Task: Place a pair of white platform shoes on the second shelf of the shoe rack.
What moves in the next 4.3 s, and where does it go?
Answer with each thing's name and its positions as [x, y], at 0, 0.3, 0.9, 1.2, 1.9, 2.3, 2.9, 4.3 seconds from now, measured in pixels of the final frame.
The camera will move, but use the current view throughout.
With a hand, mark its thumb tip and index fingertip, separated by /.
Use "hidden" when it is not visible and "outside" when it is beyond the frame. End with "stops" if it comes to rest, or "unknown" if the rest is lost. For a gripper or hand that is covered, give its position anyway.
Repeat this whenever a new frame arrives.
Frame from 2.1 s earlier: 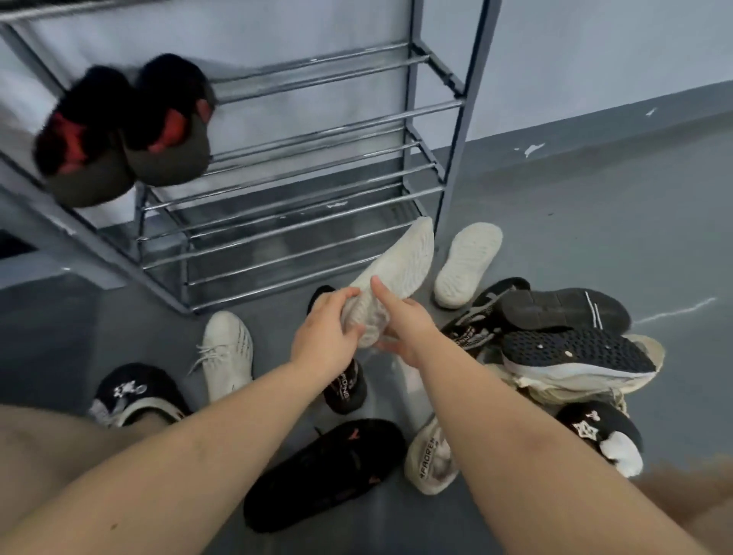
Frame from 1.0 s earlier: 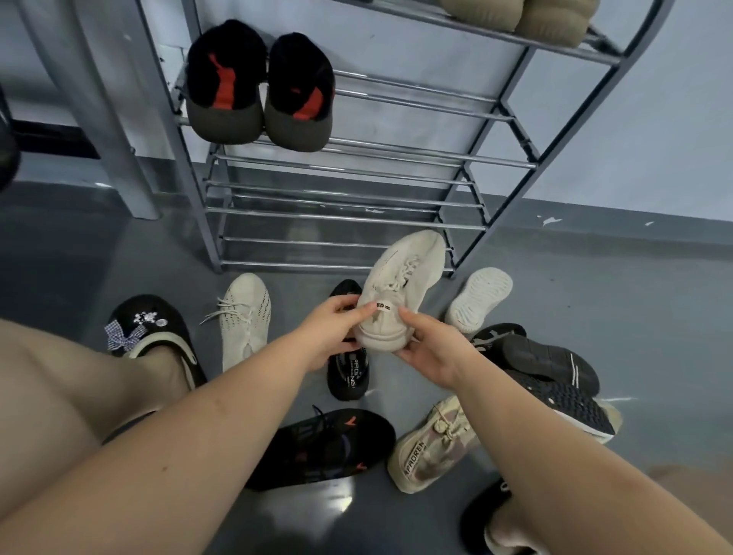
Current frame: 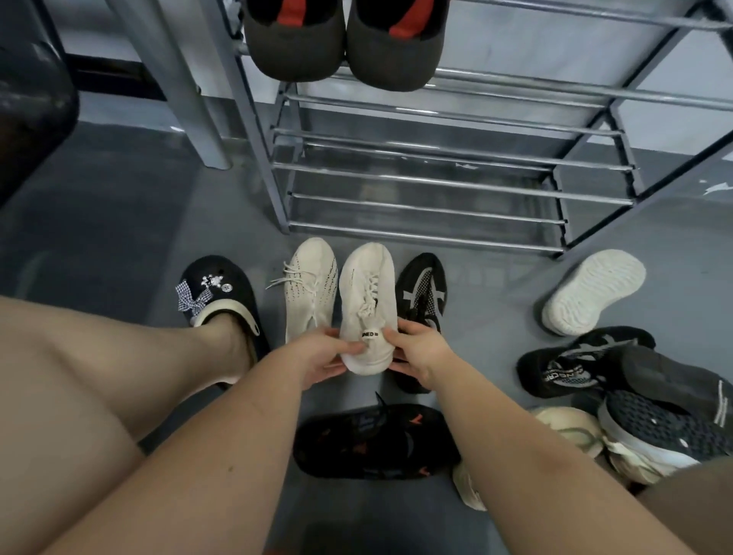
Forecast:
white platform shoe: [593, 291] [593, 291] [593, 291] [593, 291] [593, 291] [595, 291] [529, 290] [455, 308]
left hand: [367, 349]/[364, 341] [362, 344]/[343, 339] [471, 382]/[475, 329] [518, 395]/[525, 342] [562, 322]/[546, 289] [567, 314]/[544, 302] [513, 291]/[491, 277] [433, 352]/[431, 332]
right hand: [381, 330]/[376, 320] [379, 318]/[389, 322] [520, 407]/[537, 359] [588, 412]/[616, 368] [596, 327]/[615, 326] [583, 326]/[599, 326] [528, 309]/[534, 321] [448, 362]/[449, 341]

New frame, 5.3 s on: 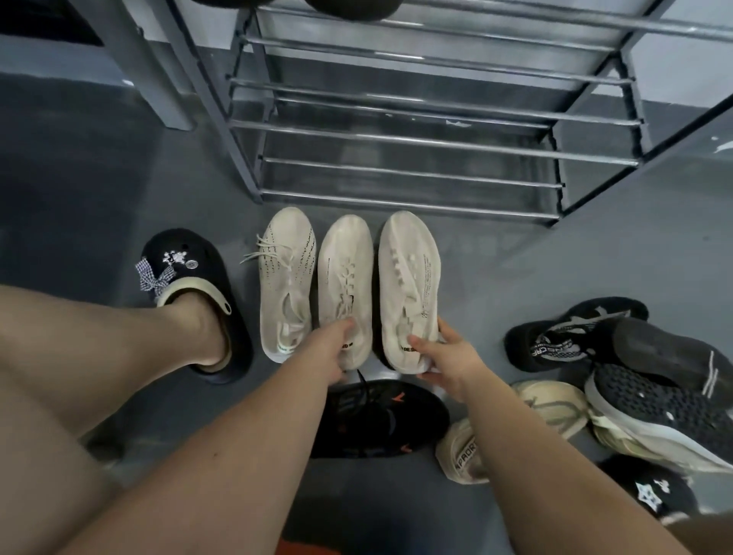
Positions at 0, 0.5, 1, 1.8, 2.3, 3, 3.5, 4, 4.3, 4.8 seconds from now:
white platform shoe: [346, 286] [350, 287] [379, 296] [450, 250] [487, 210] [601, 88] outside outside outside outside
white platform shoe: [409, 291] [411, 290] [452, 309] [560, 291] [627, 263] outside outside outside outside outside
left hand: [358, 319]/[343, 332] [359, 319]/[354, 334] [376, 351]/[378, 345] [440, 327]/[441, 312] [485, 288]/[486, 274] [663, 166]/[629, 162] outside outside outside outside
right hand: [408, 342]/[412, 320] [413, 332]/[420, 312] [456, 359]/[456, 332] [554, 366]/[557, 323] [634, 341]/[614, 301] outside outside outside outside outside

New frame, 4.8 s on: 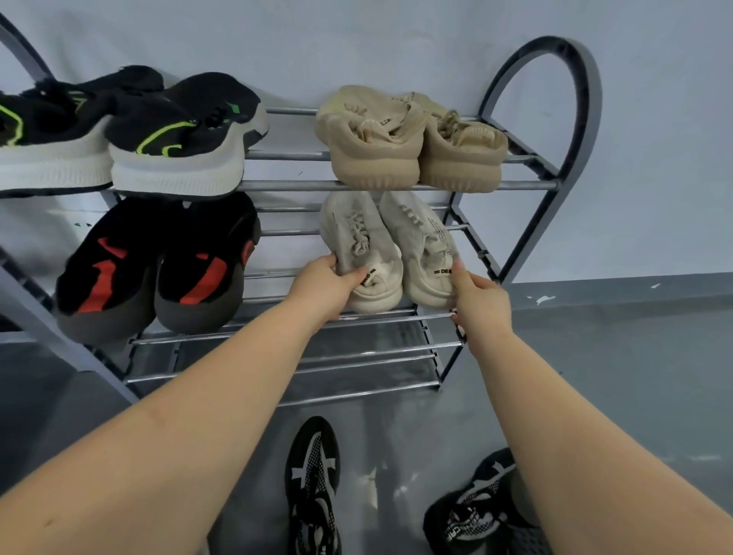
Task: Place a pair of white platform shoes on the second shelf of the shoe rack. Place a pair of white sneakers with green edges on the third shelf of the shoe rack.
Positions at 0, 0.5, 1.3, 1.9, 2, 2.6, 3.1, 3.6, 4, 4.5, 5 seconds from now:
white sneaker with green trim: [527, 541] [527, 541] [527, 541] outside outside outside [407, 451] [412, 410] [413, 424] [382, 419] [345, 430]
left hand: [366, 262]/[352, 251] [392, 392]/[380, 309] outside/[472, 465] outside/[515, 519] outside/[510, 528] [521, 554]/[507, 525] [369, 459]/[383, 437] [376, 464]/[381, 391] [395, 545]/[414, 439] [328, 454]/[343, 472] [298, 463]/[307, 485]
right hand: [458, 259]/[445, 275] [411, 388]/[439, 319] outside/[618, 481] outside/[593, 535] outside/[589, 532] [558, 533]/[564, 525] [423, 437]/[453, 466] [468, 386]/[449, 426] [429, 430]/[427, 446] [383, 475]/[385, 421] [348, 464]/[340, 456]

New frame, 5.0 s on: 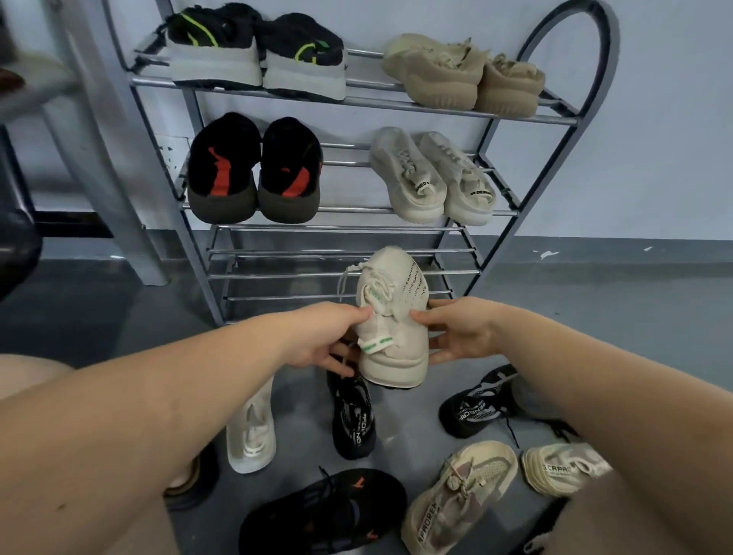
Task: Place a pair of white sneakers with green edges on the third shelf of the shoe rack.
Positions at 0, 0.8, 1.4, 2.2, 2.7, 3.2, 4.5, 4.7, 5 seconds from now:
white sneaker with green trim: [250, 429] [250, 429] [246, 378] [251, 376] [315, 379] [406, 348] [255, 259] stops
white sneaker with green trim: [392, 317] [309, 394] [295, 382] [300, 370] [365, 379] [458, 367] [306, 261] [306, 261] [304, 256]
left hand: [375, 310]/[380, 327] [300, 420]/[304, 415] [252, 406]/[231, 410] [257, 399]/[253, 408] [308, 396]/[302, 402] [384, 373]/[379, 364] [244, 268]/[241, 278] [280, 282]/[252, 273] [259, 285]/[234, 274]
right hand: [408, 320]/[399, 317] [317, 394]/[317, 411] [286, 417]/[310, 405] [297, 403]/[318, 378] [359, 419]/[358, 413] [443, 417]/[436, 408] [300, 278]/[319, 275] [293, 290]/[318, 276] [297, 282]/[317, 262]

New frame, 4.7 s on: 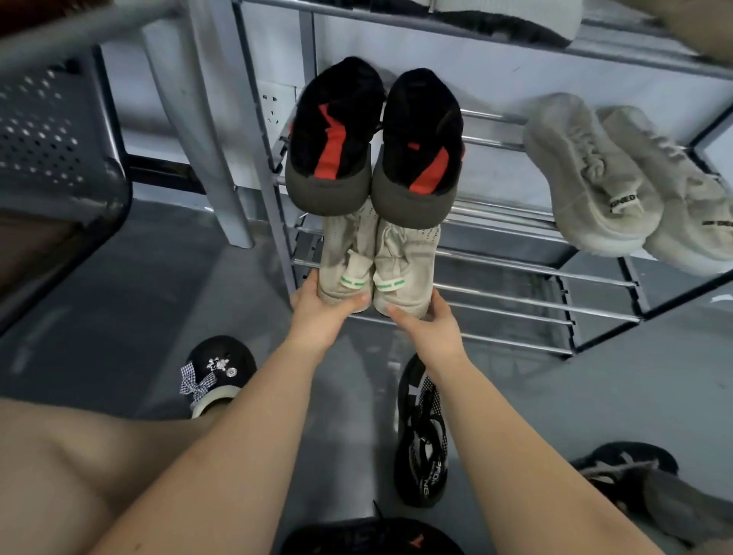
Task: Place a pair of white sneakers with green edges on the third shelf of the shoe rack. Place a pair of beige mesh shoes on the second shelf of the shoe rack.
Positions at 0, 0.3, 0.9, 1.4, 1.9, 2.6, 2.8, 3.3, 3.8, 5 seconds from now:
white sneaker with green trim: [347, 254] [348, 249] [332, 244] [334, 234] stops
white sneaker with green trim: [405, 264] [405, 258] [385, 253] [385, 237] stops
beige mesh shoe: outside outside outside outside outside outside outside outside outside [381, 423]
left hand: [374, 293]/[341, 269] [346, 287]/[320, 266] [330, 264]/[297, 240] [410, 355]/[388, 293] [489, 421]/[488, 352] [590, 553]/[602, 485] outside/[590, 496] outside/[544, 529] outside/[531, 537] [368, 396]/[367, 402]
right hand: [386, 304]/[417, 285] [393, 294]/[421, 270] [391, 280]/[409, 260] [428, 363]/[468, 299] [536, 476]/[575, 405] outside outside outside outside [405, 394]/[412, 400]

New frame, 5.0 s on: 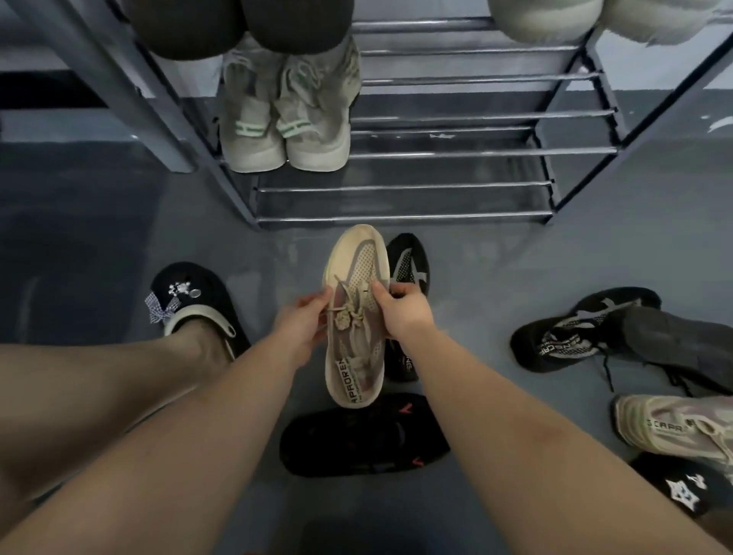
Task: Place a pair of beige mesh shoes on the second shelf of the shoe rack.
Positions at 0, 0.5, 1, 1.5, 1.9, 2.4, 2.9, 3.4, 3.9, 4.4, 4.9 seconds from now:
beige mesh shoe: [356, 315] [344, 310] [345, 302] [345, 302] [345, 302] [345, 302] [345, 302] [345, 302] [345, 302] [345, 302] [349, 311]
beige mesh shoe: [676, 426] [676, 426] [676, 426] [676, 426] [676, 426] [667, 420] [673, 420] [617, 358] [439, 276] [392, 297] [398, 292]
left hand: [334, 289]/[337, 296] [331, 289]/[333, 293] [392, 314]/[374, 273] [518, 392]/[519, 341] [606, 404]/[611, 362] [667, 433]/[650, 395] [684, 414]/[661, 413] [591, 386]/[598, 391] [402, 322]/[414, 323] [333, 330]/[306, 331] [356, 345]/[350, 352]
right hand: [370, 279]/[384, 287] [342, 282]/[356, 289] [413, 323]/[430, 281] [571, 394]/[596, 352] [669, 420]/[703, 401] [717, 448]/outside outside/[724, 451] [697, 374]/[655, 393] [446, 289]/[451, 296] [395, 307]/[394, 306] [397, 316]/[410, 293]

